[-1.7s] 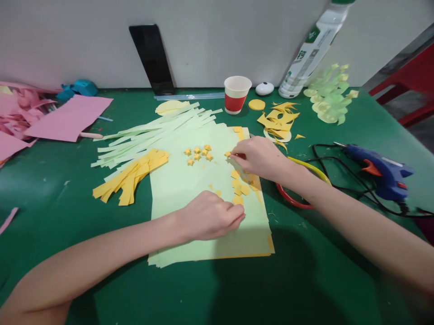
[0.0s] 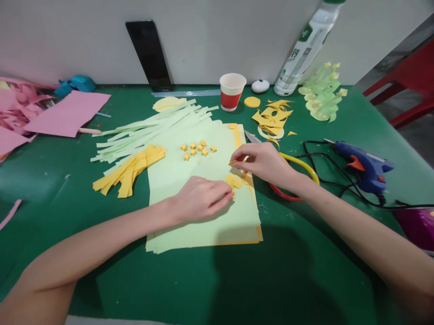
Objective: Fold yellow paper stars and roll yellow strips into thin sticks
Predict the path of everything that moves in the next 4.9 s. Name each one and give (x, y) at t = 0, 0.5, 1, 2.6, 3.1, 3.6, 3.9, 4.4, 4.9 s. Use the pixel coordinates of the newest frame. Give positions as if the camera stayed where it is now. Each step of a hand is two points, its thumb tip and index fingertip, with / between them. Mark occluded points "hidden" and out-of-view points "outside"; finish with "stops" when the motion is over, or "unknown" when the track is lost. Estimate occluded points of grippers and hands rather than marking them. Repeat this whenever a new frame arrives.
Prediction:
yellow paper star: (234, 165) hidden hidden (237, 158) (231, 164) (243, 154) (240, 162) hidden hidden
left hand: (231, 193)/(224, 199) (245, 158)/(235, 185) (246, 172)/(232, 195) (228, 166)/(215, 192) (229, 175)/(220, 198) (245, 182)/(230, 185) (236, 175)/(222, 194) (236, 179)/(227, 201) (252, 187)/(235, 184)
right hand: (231, 163)/(232, 166) (248, 163)/(244, 150) (246, 181)/(236, 161) unknown

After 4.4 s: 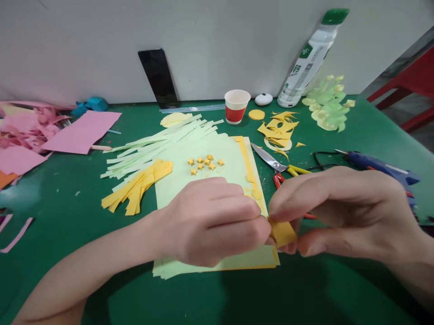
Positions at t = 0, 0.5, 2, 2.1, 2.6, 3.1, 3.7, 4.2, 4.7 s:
yellow paper star: (282, 232) (287, 216) (286, 218) (282, 221) (278, 226) (283, 220) (276, 222) (270, 216) (271, 222)
left hand: (262, 217)/(250, 237) (284, 231)/(258, 219) (286, 231)/(254, 217) (282, 227)/(254, 220) (264, 220)/(251, 237) (266, 210)/(253, 213) (254, 219)/(248, 231) (253, 214)/(247, 227) (256, 214)/(247, 229)
right hand: (291, 258)/(283, 234) (285, 244)/(289, 211) (294, 248)/(289, 205) (284, 250)/(286, 214) (277, 263)/(280, 233) (292, 240)/(274, 206) (276, 251)/(272, 214) (273, 217)/(277, 225) (280, 219)/(305, 249)

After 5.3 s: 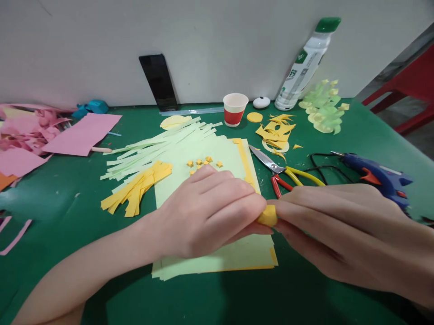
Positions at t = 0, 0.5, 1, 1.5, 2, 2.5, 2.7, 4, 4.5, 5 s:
yellow paper star: (268, 215) (270, 217) (273, 232) (266, 214) (266, 222) (266, 210) (260, 198) (217, 171) stops
yellow paper star: hidden hidden hidden hidden hidden hidden hidden (235, 197) (240, 201) (242, 186)
left hand: (269, 223)/(257, 208) (260, 209)/(239, 224) (279, 238)/(257, 239) (277, 228)/(253, 220) (257, 219)/(240, 237) (269, 205)/(248, 214) (261, 200)/(248, 211) (206, 152)/(203, 169) (221, 168)/(216, 184) (235, 187)/(224, 187)

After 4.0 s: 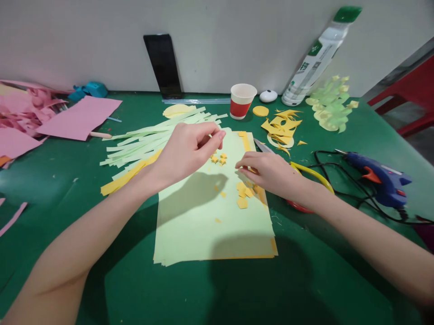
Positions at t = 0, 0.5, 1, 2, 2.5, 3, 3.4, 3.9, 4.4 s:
yellow paper star: (241, 187) (246, 191) (253, 175) (280, 187) (287, 194) (286, 201) (289, 195) (298, 201) (299, 203)
left hand: (221, 134)/(216, 153) (235, 153)/(228, 170) (247, 174)/(233, 176) (278, 189)/(258, 209) (289, 190)/(270, 209) (291, 199)/(274, 211) (297, 196)/(282, 209) (290, 204)/(276, 201) (300, 207)/(270, 203)
right hand: (238, 173)/(237, 169) (246, 192)/(245, 192) (254, 170)/(255, 176) (279, 192)/(275, 187) unknown

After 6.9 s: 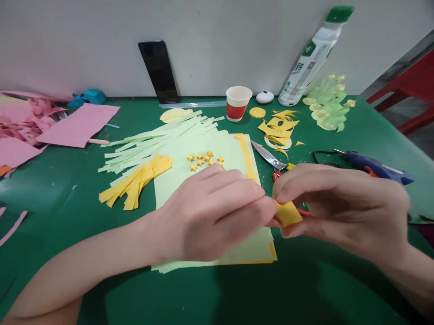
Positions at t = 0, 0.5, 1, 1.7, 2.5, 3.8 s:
yellow paper star: (288, 214) (280, 213) (279, 213) (278, 213) (287, 217) (287, 219)
left hand: (264, 204)/(261, 218) (269, 206)/(253, 228) (261, 200)/(247, 219) (260, 206)/(245, 226) (269, 214)/(243, 225) (279, 223)/(254, 221)
right hand: (283, 236)/(281, 211) (274, 238)/(272, 206) (286, 233)/(279, 194) (277, 237)/(282, 207) (297, 234)/(287, 208) (298, 234)/(288, 206)

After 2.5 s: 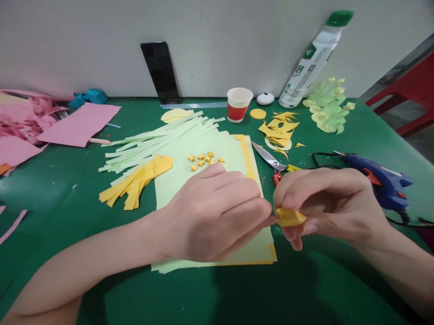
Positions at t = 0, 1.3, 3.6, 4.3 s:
yellow paper star: (290, 217) (290, 218) (282, 217) (296, 230)
left hand: (272, 214)/(246, 225) (283, 222)/(257, 221) (266, 205)/(250, 218) (274, 223)/(274, 242)
right hand: (300, 233)/(291, 208) (301, 233)/(292, 206) (309, 220)/(322, 250) (319, 244)/(295, 234)

